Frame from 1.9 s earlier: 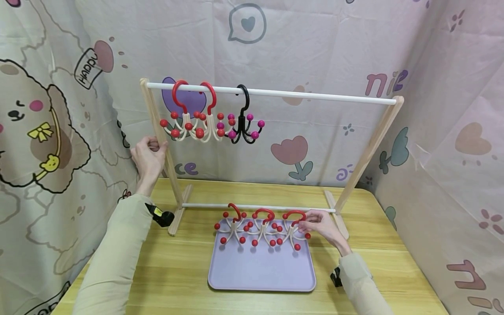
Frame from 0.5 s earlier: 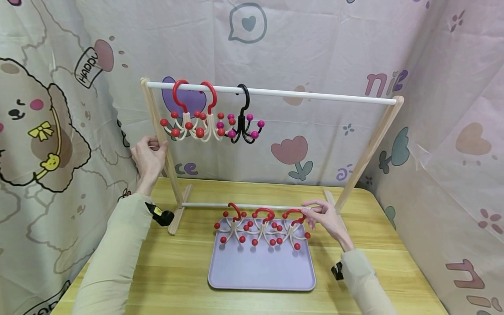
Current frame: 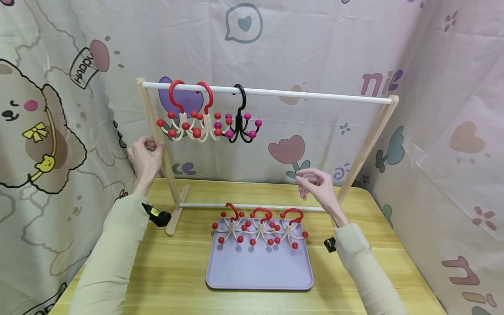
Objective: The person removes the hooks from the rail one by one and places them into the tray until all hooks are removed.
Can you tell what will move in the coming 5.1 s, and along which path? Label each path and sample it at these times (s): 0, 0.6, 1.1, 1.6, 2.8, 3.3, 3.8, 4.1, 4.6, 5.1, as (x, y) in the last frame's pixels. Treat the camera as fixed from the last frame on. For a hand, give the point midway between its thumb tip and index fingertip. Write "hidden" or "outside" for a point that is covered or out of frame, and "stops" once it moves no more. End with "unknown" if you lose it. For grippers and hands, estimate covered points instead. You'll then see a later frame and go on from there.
black hook with magenta balls: (239, 122) (239, 122) (239, 122) (238, 121) (243, 117) (248, 113) (258, 126) (259, 144) (247, 180) (233, 217)
right hand: (293, 178) (268, 134) (240, 106) (235, 102) (244, 102) (251, 102) (266, 123) (269, 142) (257, 179) (241, 213)

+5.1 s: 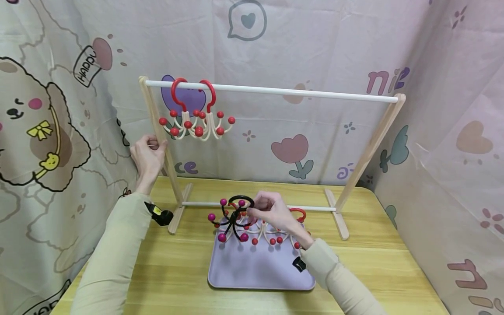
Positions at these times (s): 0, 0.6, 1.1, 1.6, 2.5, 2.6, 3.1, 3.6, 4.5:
black hook with magenta balls: (235, 216) (230, 241) (231, 248) stops
right hand: (243, 213) (236, 236) (234, 244) (233, 247) (232, 247) (232, 247) (231, 239) (237, 210) (231, 137)

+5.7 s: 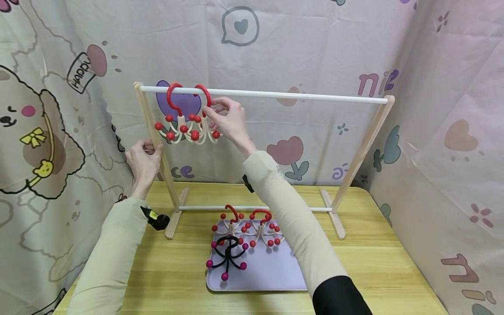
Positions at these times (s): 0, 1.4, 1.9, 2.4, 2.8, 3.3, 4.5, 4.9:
red and cream hook: (204, 122) (216, 120) (223, 118) (229, 116) (232, 119) (247, 145) (263, 223) (260, 236)
right hand: (199, 105) (209, 105) (218, 103) (229, 101) (236, 109) (252, 138) (268, 218) (267, 234)

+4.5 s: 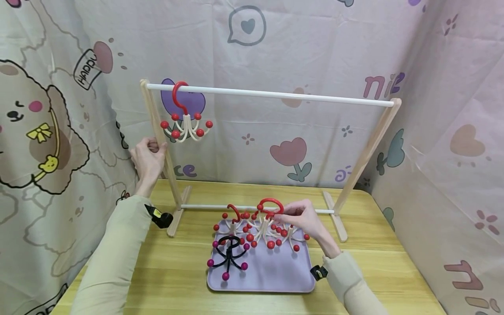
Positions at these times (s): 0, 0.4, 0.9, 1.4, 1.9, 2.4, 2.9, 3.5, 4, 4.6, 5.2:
red and cream hook: (265, 223) (262, 237) (261, 245) (260, 249) (259, 254) stops
right hand: (271, 219) (269, 235) (268, 241) (268, 247) (264, 250) (262, 254) (262, 253) (262, 253) (260, 244) (258, 221) (250, 186)

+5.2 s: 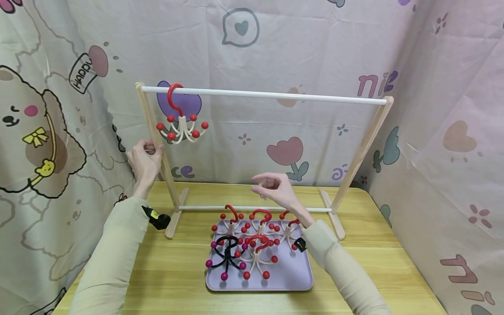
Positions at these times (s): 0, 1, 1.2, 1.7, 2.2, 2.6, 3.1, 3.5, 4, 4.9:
red and cream hook: (182, 121) (182, 121) (182, 121) (182, 121) (182, 121) (179, 121) (183, 122) (181, 116) (184, 113) (237, 158)
right hand: (247, 185) (213, 135) (204, 128) (184, 115) (166, 106) (162, 107) (173, 105) (178, 104) (183, 104) (247, 154)

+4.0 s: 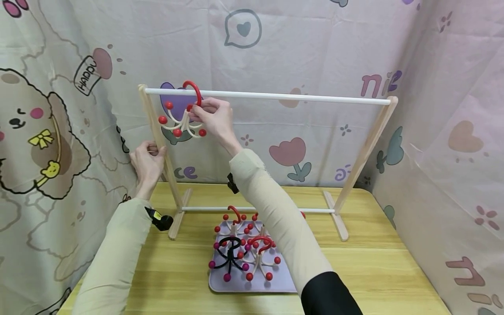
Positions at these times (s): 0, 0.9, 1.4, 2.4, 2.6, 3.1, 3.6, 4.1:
red and cream hook: (187, 115) (238, 159) (295, 209) (299, 252) (297, 254) (296, 256) stops
right hand: (185, 106) (249, 156) (305, 207) (307, 251) (305, 252) (302, 256) stops

